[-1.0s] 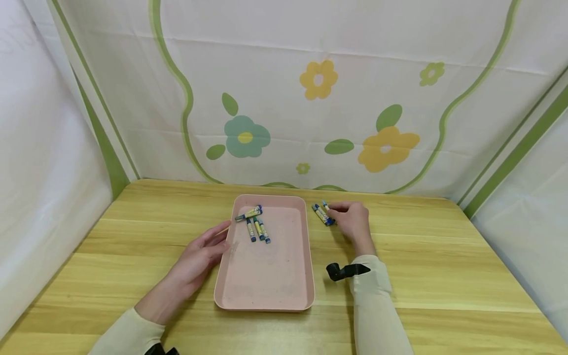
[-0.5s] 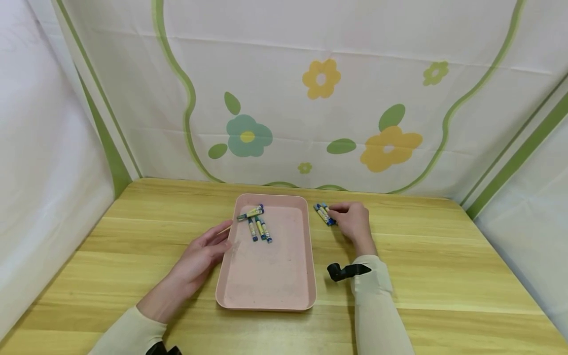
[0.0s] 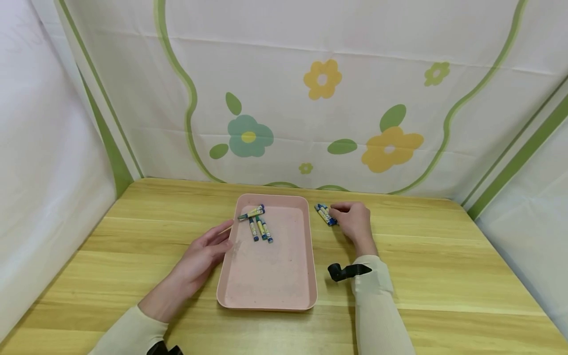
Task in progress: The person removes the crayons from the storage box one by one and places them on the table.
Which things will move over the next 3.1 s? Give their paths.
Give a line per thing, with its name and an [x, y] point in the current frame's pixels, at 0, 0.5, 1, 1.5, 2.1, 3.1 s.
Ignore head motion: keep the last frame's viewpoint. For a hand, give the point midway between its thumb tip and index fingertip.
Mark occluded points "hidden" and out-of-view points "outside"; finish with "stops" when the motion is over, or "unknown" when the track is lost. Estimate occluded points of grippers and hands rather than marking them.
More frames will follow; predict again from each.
right hand: [331, 209] [329, 202] [321, 194] [316, 187] [305, 182] [269, 190]

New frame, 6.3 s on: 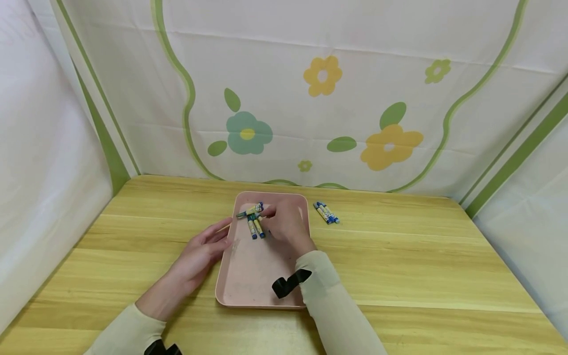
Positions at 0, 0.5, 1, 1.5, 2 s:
pale sky-blue crayon: [261, 220] [257, 212] [255, 210] [255, 208] [260, 203]
right hand: [260, 220] [255, 211] [253, 209] [252, 205] [258, 201]

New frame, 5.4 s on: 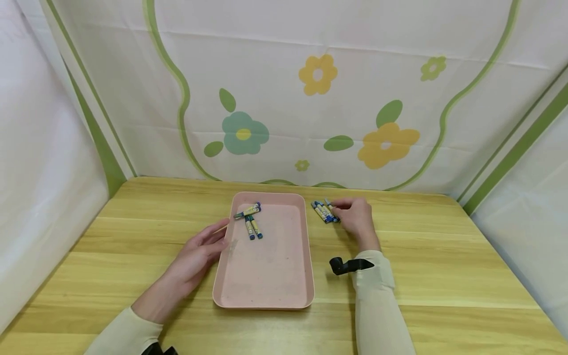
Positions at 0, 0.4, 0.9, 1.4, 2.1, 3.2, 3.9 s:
right hand: [332, 207] [332, 208] [332, 207] [330, 197] [322, 186] [293, 181] [262, 188]

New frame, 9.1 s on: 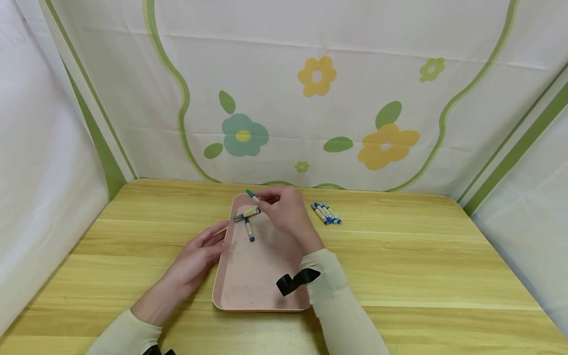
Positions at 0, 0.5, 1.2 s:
green crayon: [256, 199] [275, 194] [309, 192]
right hand: [255, 200] [274, 195] [308, 191]

